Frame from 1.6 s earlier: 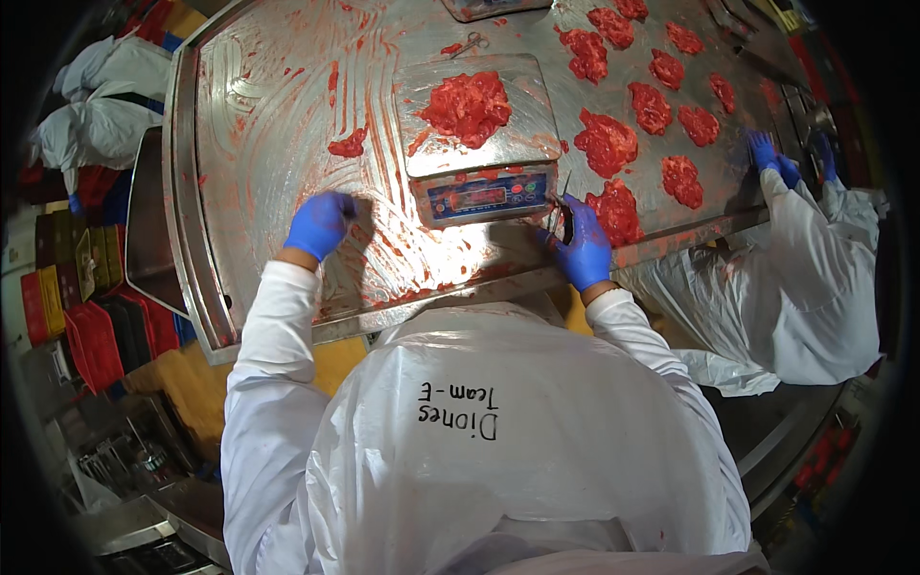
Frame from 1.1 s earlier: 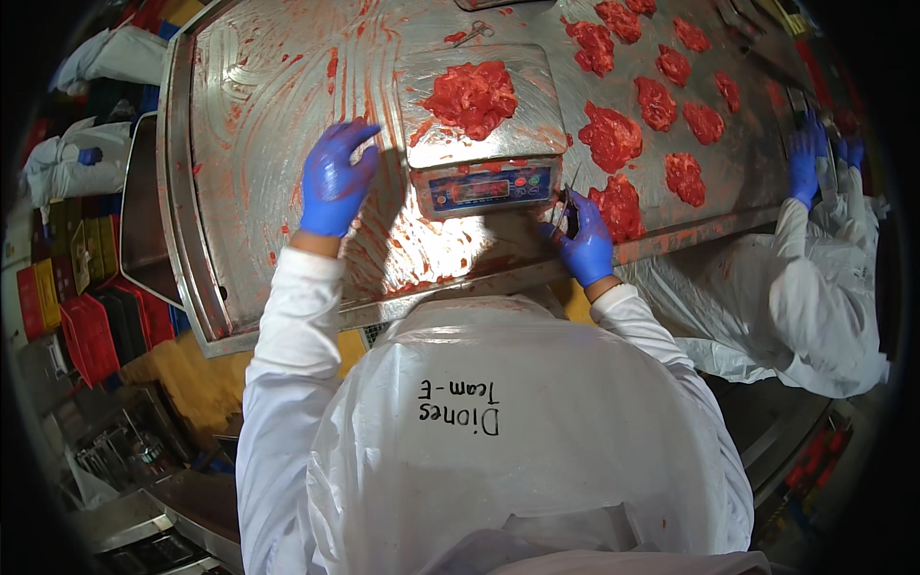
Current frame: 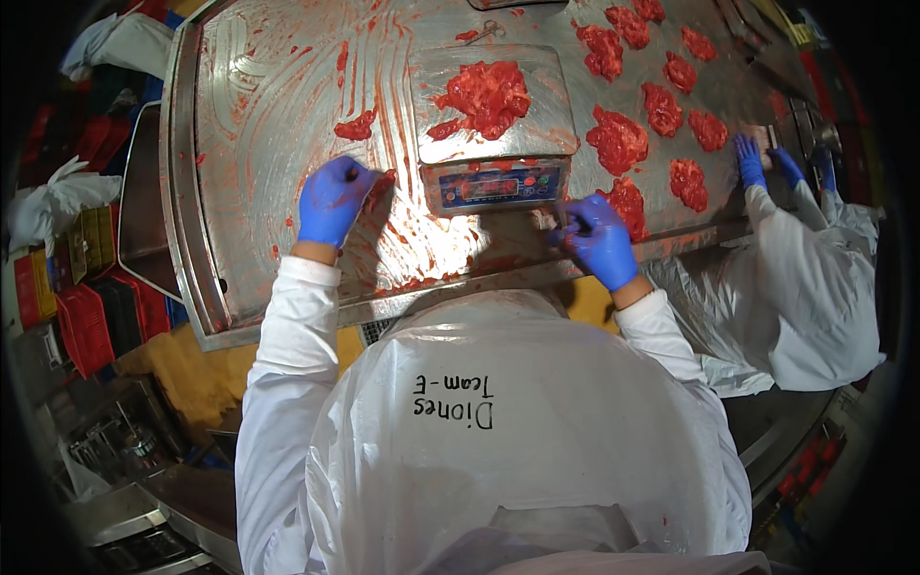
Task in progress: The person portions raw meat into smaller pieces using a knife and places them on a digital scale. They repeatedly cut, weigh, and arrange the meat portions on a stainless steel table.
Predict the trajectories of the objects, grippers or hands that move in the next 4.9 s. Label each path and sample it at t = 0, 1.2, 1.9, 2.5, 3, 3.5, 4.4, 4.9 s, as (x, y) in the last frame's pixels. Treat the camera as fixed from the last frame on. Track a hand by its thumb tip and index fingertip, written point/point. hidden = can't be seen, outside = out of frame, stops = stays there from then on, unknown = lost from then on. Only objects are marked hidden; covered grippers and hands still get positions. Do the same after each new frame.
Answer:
small metal scissors: (558, 230) (480, 237) (496, 244) (496, 244) (496, 244) (496, 244) hidden hidden
large raw meat portion: (487, 96) (487, 96) (487, 96) (487, 96) (521, 94) (462, 118) (710, 107) (710, 107)
small raw meat scrap: (385, 178) (369, 199) stops
left hand: (373, 173)/(363, 176) (349, 236)/(343, 230) (407, 292)/(390, 286) (368, 134)/(365, 119) (508, 122)/(515, 79) (488, 149)/(456, 81) (380, 209)/(361, 163) (342, 280)/(301, 257)
right hand: (555, 233)/(562, 209) (502, 257)/(504, 246) (518, 241)/(526, 234) (542, 243)/(543, 237) (517, 142)/(497, 131) (454, 138)/(458, 83) (693, 166)/(703, 159) (559, 225)/(587, 176)

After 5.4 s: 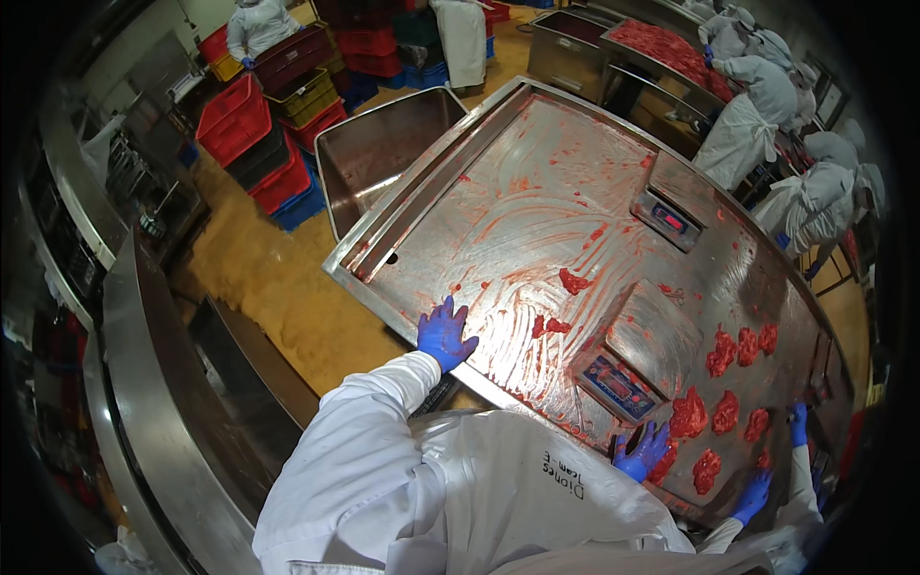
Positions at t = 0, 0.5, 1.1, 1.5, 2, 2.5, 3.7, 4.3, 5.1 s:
left hand: (475, 342)/(464, 308) (471, 338)/(460, 314) (474, 336)/(463, 315) (473, 336)/(462, 316) (473, 337)/(463, 316) (474, 336)/(464, 317) (458, 329)/(451, 312) (453, 324)/(446, 309) (451, 322)/(445, 309)
right hand: (621, 441)/(653, 424) (619, 444)/(647, 426) (624, 441)/(650, 424) (624, 442)/(650, 426) (624, 442)/(649, 426) (625, 442)/(648, 427) (614, 436)/(637, 427) stops

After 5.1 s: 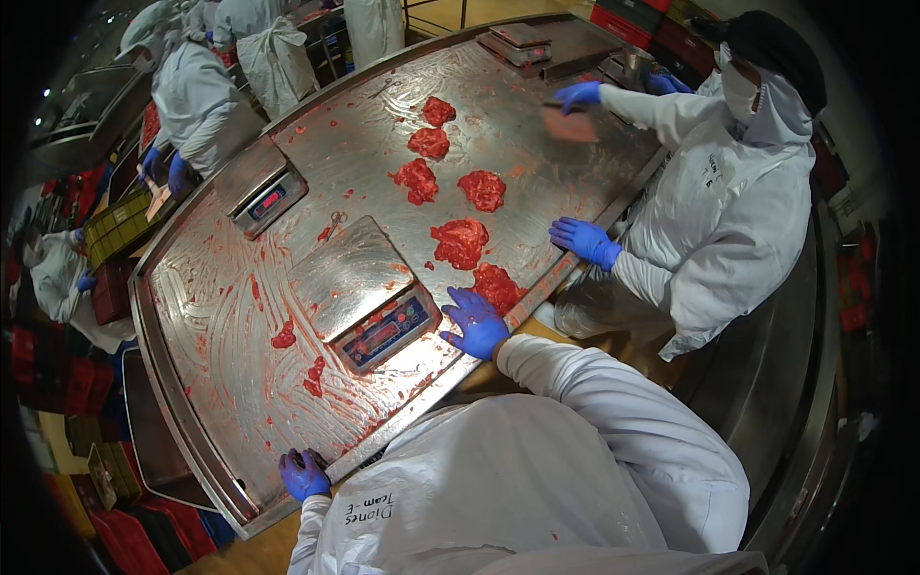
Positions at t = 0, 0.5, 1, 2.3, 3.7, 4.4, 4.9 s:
small metal scissors: hidden hidden hidden hidden (408, 311) (396, 314) (377, 321)
right hand: (444, 336)/(445, 308) (445, 335)/(447, 307) (445, 336)/(447, 307) (454, 329)/(453, 303) (413, 304)/(412, 290) (401, 312)/(400, 299) (386, 313)/(384, 311)

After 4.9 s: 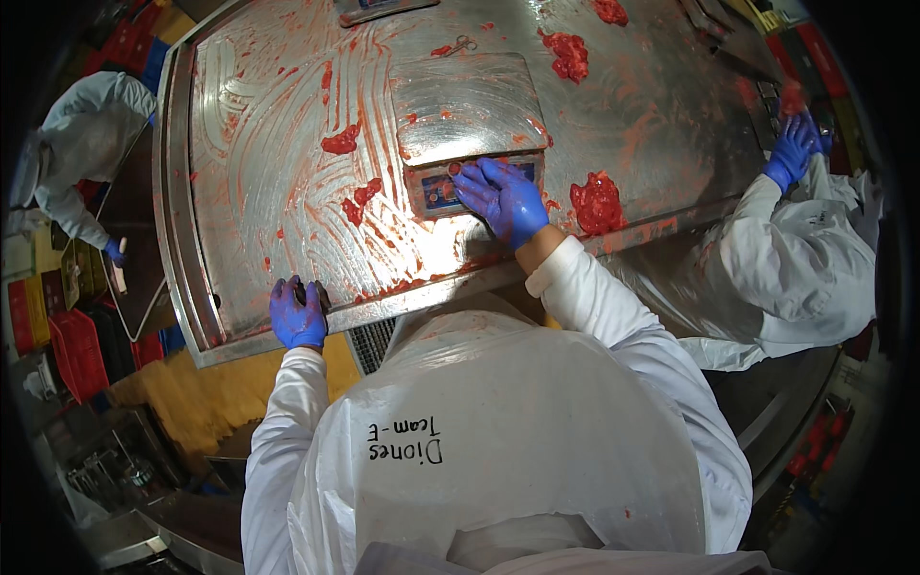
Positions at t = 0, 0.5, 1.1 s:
right hand: (488, 165)/(480, 161) (499, 235)/(492, 194) (525, 204)/(552, 166)

